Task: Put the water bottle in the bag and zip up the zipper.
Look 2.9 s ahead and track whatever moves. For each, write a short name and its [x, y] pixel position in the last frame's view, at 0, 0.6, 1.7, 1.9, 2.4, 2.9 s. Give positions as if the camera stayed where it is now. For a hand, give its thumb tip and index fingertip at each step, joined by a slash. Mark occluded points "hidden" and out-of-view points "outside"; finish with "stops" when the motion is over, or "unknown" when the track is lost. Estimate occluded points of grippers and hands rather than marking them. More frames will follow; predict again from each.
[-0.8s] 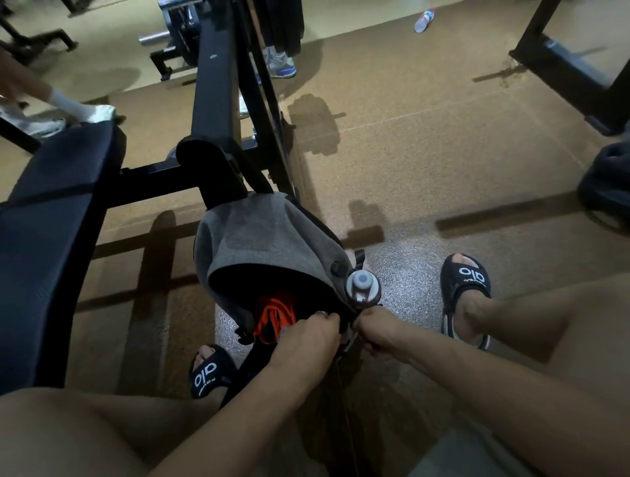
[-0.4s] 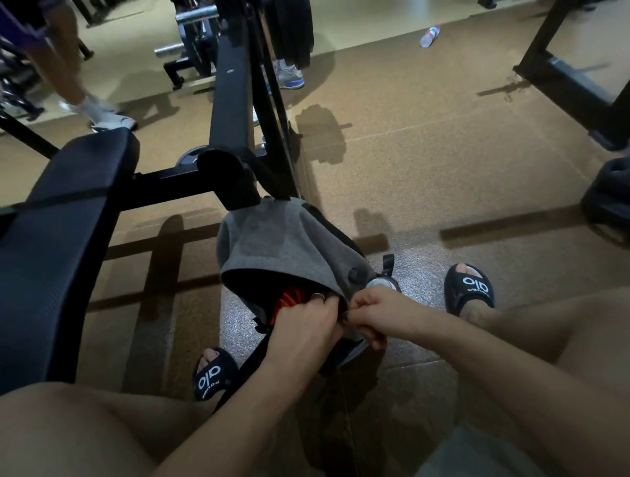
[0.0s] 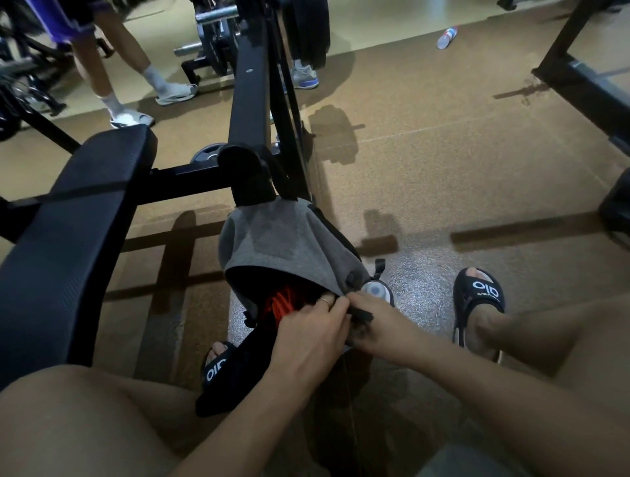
grey and black backpack: [293, 273] [295, 280] [269, 283] [263, 285] [269, 279] [268, 275]
left hand: [346, 315]/[341, 310] [300, 281]/[296, 286] [238, 273]/[237, 275] [230, 274]/[229, 278] [191, 295]/[194, 308] [195, 300]/[201, 303]
right hand: [346, 333]/[346, 317] [348, 305]/[353, 295] [262, 290]/[260, 263] [263, 274]/[268, 268] [258, 285]/[254, 271] [215, 279]/[210, 274]

